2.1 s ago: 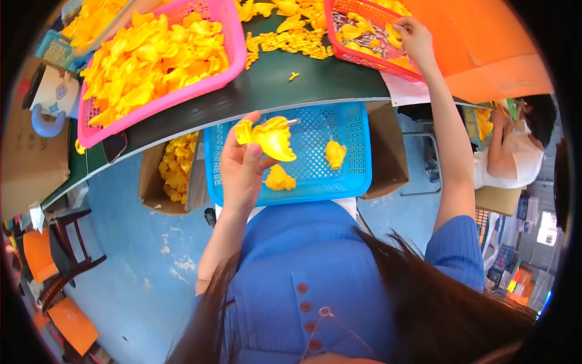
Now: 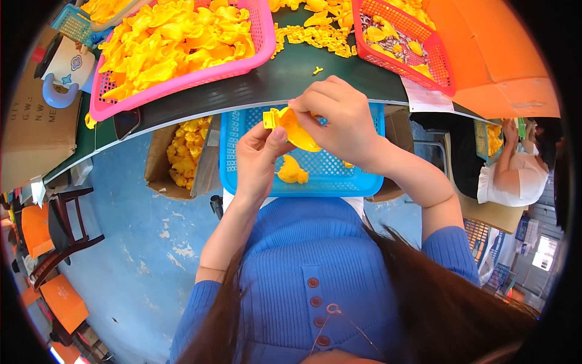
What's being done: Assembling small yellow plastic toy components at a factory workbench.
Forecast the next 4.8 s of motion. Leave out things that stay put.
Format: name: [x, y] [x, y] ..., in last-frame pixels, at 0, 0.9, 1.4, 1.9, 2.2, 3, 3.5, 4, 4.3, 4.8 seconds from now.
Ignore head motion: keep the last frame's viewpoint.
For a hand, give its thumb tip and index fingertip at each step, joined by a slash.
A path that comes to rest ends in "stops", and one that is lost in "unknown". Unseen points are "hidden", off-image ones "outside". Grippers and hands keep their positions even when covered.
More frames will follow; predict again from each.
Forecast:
yellow toy shell with metal pin: [293, 129] [296, 118] [276, 125] [274, 116] [266, 112] [281, 117] [279, 118] [287, 120] [291, 121] [285, 121]
yellow curved plastic insert: [293, 121] [298, 114] [279, 122] [275, 114] [267, 110] [283, 114] [281, 116] [289, 119] [293, 120] [287, 119]
yellow toy shell half: hidden hidden hidden hidden [224, 38] [404, 15] [347, 83] [345, 79] [341, 84] [226, 13]
left hand: [279, 129]/[289, 118] [290, 135]/[279, 107] [297, 140]/[258, 102] [285, 127]/[259, 93] [276, 126]/[251, 93] [286, 130]/[270, 98] [270, 124]/[278, 103] [278, 125]/[288, 104] stops
right hand: [300, 112]/[302, 109] [312, 105]/[319, 101] [295, 113]/[306, 108] [230, 38]/[237, 31] [231, 41]/[229, 39] [397, 26]/[401, 15] [364, 87]/[341, 74] [344, 88]/[350, 68] [341, 89]/[344, 72] [229, 19]/[239, 4]

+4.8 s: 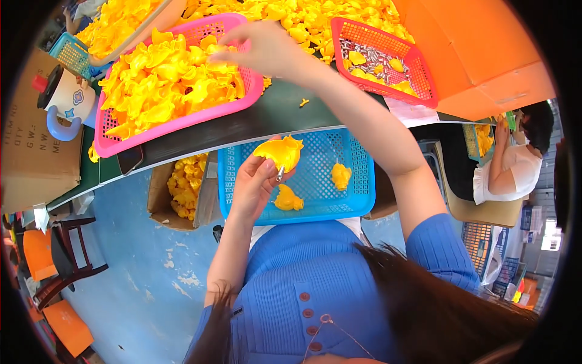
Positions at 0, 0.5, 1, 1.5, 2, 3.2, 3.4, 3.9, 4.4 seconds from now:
yellow toy shell with metal pin: [279, 154] [282, 154] [287, 151] [284, 151] [282, 151] [285, 155] [286, 155] [289, 154] [295, 151]
yellow toy shell half: hidden hidden hidden hidden [327, 105] [286, 147] [287, 148] [291, 146] [298, 144]
left hand: [273, 160]/[279, 140] [274, 159]/[279, 139] [275, 158]/[281, 137] [271, 157]/[277, 136] [263, 154]/[282, 137] [273, 155]/[282, 145] [273, 155]/[283, 145] [277, 153]/[286, 143] [282, 149]/[292, 138]
right hand: [222, 59]/[230, 42] [222, 101]/[208, 82] outside [159, 36]/[160, 25] [342, 111]/[332, 99] [290, 169]/[287, 138] [292, 171]/[287, 138] [295, 169]/[291, 138] [301, 165]/[298, 133]

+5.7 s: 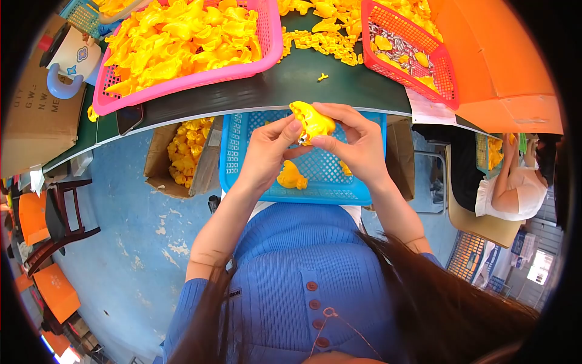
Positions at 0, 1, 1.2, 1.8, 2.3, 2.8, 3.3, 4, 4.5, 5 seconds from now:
yellow toy shell with metal pin: [310, 126] [310, 124] [307, 125] [308, 127] [315, 125] [313, 135] [316, 144] [317, 122] [313, 130] [309, 125]
yellow toy shell half: [314, 118] [313, 118] [310, 118] [311, 121] [319, 123] [314, 134] [317, 143] [319, 121] [316, 129] [311, 124]
left hand: [296, 122]/[309, 114] [295, 120]/[309, 114] [294, 121]/[306, 113] [295, 121]/[306, 116] [297, 116]/[305, 112] [278, 134]/[286, 115] [317, 170]/[309, 115] [327, 164]/[302, 104] [323, 159]/[297, 106] [322, 150]/[291, 104]
right hand: [315, 143]/[316, 107] [315, 141]/[316, 106] [311, 142]/[313, 108] [313, 145]/[311, 112] [311, 144]/[319, 105] [314, 165]/[322, 116] [317, 170]/[326, 121] [320, 148]/[331, 106] [327, 154]/[328, 117] [311, 151]/[326, 107]

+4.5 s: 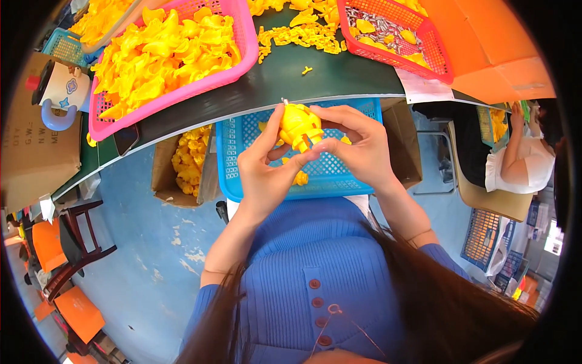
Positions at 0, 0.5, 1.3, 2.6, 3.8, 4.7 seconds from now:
yellow toy shell with metal pin: [299, 126] [295, 121] [295, 136] [332, 120] stops
yellow toy shell half: [302, 124] [297, 119] [296, 135] [332, 119] stops
yellow toy shell half: hidden hidden hidden hidden [267, 116] [251, 113]
left hand: [315, 153]/[281, 104] [313, 144]/[274, 102] [301, 163]/[279, 115] [297, 154]/[291, 129] [248, 119]/[261, 97] [215, 118]/[248, 99]
right hand: [317, 148]/[313, 110] [301, 147]/[310, 100] [308, 159]/[309, 114] outside [281, 42]/[284, 41] [297, 107]/[286, 99]

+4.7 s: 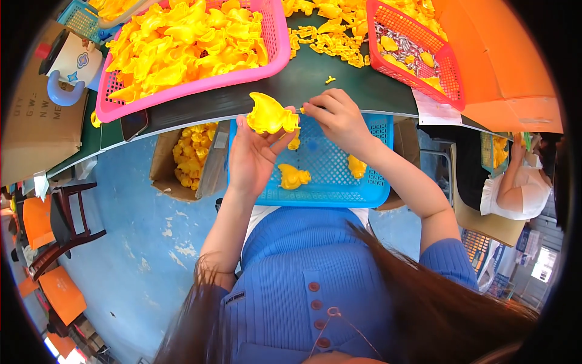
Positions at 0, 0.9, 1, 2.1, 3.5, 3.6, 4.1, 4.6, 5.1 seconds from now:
yellow toy shell half: [271, 116] [287, 134] [287, 134] [300, 118] [312, 134] [311, 134] [312, 133] [310, 127] [301, 131]
small yellow plastic peg: [302, 110] [283, 114] [284, 114] hidden hidden hidden hidden hidden hidden
left hand: [235, 116]/[269, 101] [251, 114]/[294, 116] [251, 113]/[293, 117] [290, 144]/[288, 93] [291, 146]/[306, 111] [290, 145]/[307, 110] [294, 148]/[304, 110] [284, 131]/[301, 105] [292, 131]/[301, 110]
right hand: [315, 114]/[306, 105] [308, 117]/[292, 112] [309, 118]/[291, 113] [376, 68]/[373, 60] [334, 111]/[328, 108] [334, 109]/[329, 109] [327, 103]/[328, 111] [325, 103]/[327, 108] [324, 112]/[324, 113]

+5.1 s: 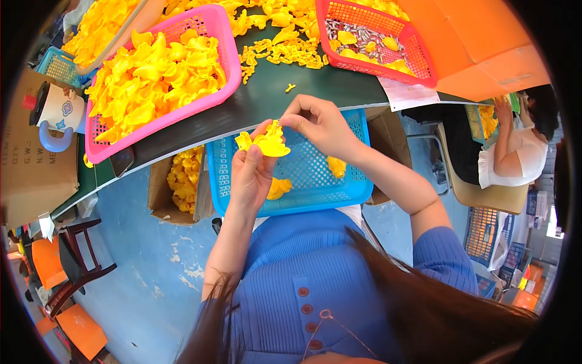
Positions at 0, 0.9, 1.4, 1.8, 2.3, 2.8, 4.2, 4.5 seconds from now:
yellow toy shell half: [266, 143] [265, 138] [264, 137] [264, 137] [267, 136] [260, 128] [241, 140] [249, 139]
silver metal pin: [280, 123] [289, 122] hidden hidden hidden hidden [256, 157] [252, 155]
yellow curved plastic insert: [346, 37] [303, 56] [256, 123] [260, 131] [265, 130] [260, 125] [238, 138] [248, 137]
yellow toy shell half: hidden hidden hidden hidden hidden hidden [272, 80] [324, 81]
left hand: [256, 145]/[265, 123] [254, 148]/[257, 121] [252, 143]/[259, 124] [254, 141]/[260, 124] [266, 143]/[264, 122] [282, 140]/[242, 108] [247, 154]/[234, 118] [243, 145]/[249, 118]
right hand: [284, 121]/[286, 121] [312, 44]/[308, 38] [268, 113]/[266, 106] [271, 117]/[273, 113] [279, 121]/[284, 117] [278, 114]/[288, 114] [293, 99]/[285, 88] [335, 99]/[330, 94]

